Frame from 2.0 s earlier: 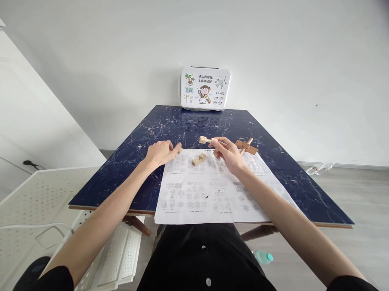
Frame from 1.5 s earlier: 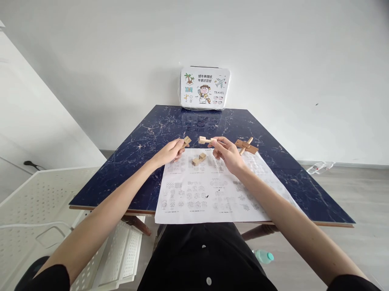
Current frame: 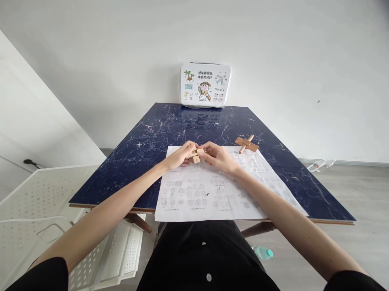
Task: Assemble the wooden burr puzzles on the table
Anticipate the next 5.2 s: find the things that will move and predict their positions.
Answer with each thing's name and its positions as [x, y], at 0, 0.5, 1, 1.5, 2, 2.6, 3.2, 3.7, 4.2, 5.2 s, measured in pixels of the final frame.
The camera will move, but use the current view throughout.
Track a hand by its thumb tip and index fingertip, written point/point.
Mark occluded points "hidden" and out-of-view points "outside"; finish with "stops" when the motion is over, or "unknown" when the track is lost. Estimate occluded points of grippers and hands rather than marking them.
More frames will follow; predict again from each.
light wooden notched puzzle piece: [194, 154] [193, 151] [188, 139] [191, 141] [191, 142] [191, 141] [196, 146] [194, 146] [196, 144] [199, 147]
light wooden notched puzzle piece: [194, 150] [192, 147] [189, 144] [191, 146] [191, 146] [192, 147] [197, 152] [198, 151] hidden hidden
light wooden notched puzzle piece: [196, 160] [196, 160] [198, 157] [198, 156] [199, 155] [209, 138] [202, 145] [201, 144] hidden hidden
left hand: [197, 144]/[198, 151] [201, 151]/[203, 148] [190, 138]/[186, 139] [192, 141]/[189, 141] [192, 141]/[189, 141] [192, 141]/[189, 141] [196, 145]/[195, 144] [199, 148]/[195, 144] [201, 150]/[197, 140] [205, 160]/[203, 142]
right hand: [199, 153]/[199, 152] [200, 151]/[202, 149] [198, 166]/[198, 156] [202, 156]/[203, 157] [199, 156]/[201, 157] [210, 141]/[208, 142] [201, 149]/[200, 150] [201, 148]/[198, 141] [203, 144]/[202, 136] [199, 151]/[194, 150]

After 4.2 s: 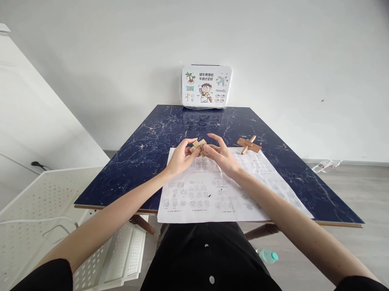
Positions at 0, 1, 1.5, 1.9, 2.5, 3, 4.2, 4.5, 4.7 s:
left hand: [203, 151]/[199, 142] [207, 161]/[205, 143] stops
right hand: [205, 146]/[203, 137] [200, 152]/[196, 151] [199, 156]/[197, 149] [201, 152]/[197, 155] [202, 150]/[197, 152] [200, 154]/[197, 156] [206, 145]/[195, 152] stops

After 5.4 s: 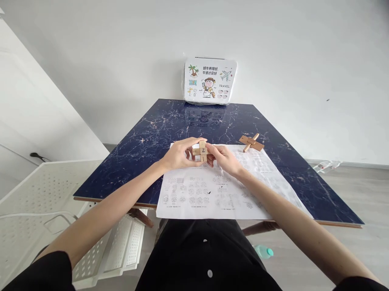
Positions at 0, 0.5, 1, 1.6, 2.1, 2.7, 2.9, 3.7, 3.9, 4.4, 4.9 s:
light wooden notched puzzle piece: [200, 150] [224, 136] stops
left hand: [204, 162]/[207, 140] [200, 149]/[199, 136] [196, 157]/[198, 157] stops
right hand: [206, 143]/[210, 161] [221, 134]/[221, 142] [196, 158]/[201, 162] [197, 162]/[200, 166] [197, 163]/[202, 167] [197, 163]/[201, 167] [197, 163]/[201, 167] [197, 162]/[200, 166] [197, 163]/[199, 166] [198, 163]/[199, 165] [210, 144]/[211, 150]

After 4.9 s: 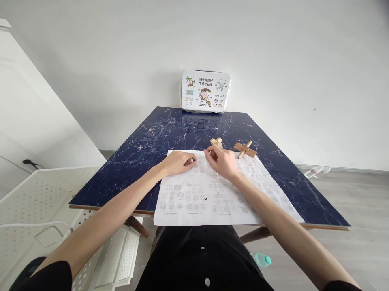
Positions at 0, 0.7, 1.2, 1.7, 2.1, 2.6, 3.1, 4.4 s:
brown wooden cross puzzle: [245, 150] [240, 147] [238, 146] [226, 149] [206, 160] [199, 154] [196, 154] [193, 154]
left hand: [195, 162]/[195, 164] [195, 162]/[194, 164] [195, 162]/[194, 164] [199, 158]/[198, 157] [202, 161]/[199, 162] [197, 153]/[196, 154] [202, 165]/[200, 150] [200, 161]/[200, 154]
right hand: [207, 152]/[208, 157] [236, 140]/[240, 137] [241, 142]/[237, 140] [232, 139]/[225, 141] [208, 147]/[203, 148] [204, 153]/[205, 159] [203, 154]/[204, 160] [201, 157]/[200, 159]

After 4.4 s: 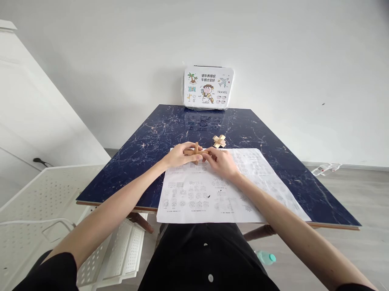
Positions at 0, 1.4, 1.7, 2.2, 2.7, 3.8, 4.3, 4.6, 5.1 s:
left hand: [203, 158]/[202, 151] [203, 162]/[201, 146] [205, 165]/[202, 146] [205, 162]/[203, 150] [206, 169]/[204, 146] [206, 164]/[203, 141] [207, 170]/[204, 145] stops
right hand: [204, 154]/[202, 156] [204, 151]/[204, 156] [203, 150]/[200, 152] [200, 152]/[205, 152] [202, 151]/[206, 156] [207, 148]/[208, 151] [207, 145]/[204, 154] [202, 150]/[205, 157] [203, 155]/[205, 160]

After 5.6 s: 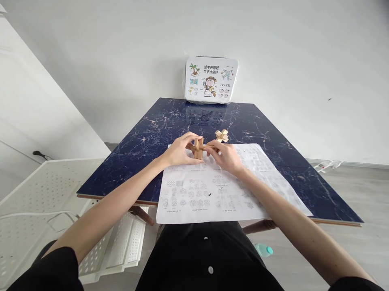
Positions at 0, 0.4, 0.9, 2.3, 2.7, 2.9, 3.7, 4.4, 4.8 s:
left hand: [203, 163]/[205, 139] [203, 165]/[205, 141] [209, 167]/[202, 152] [206, 164]/[204, 149] [205, 166]/[205, 146] [205, 166]/[204, 149] [205, 166]/[206, 143] [203, 164]/[206, 138] [204, 165]/[206, 138]

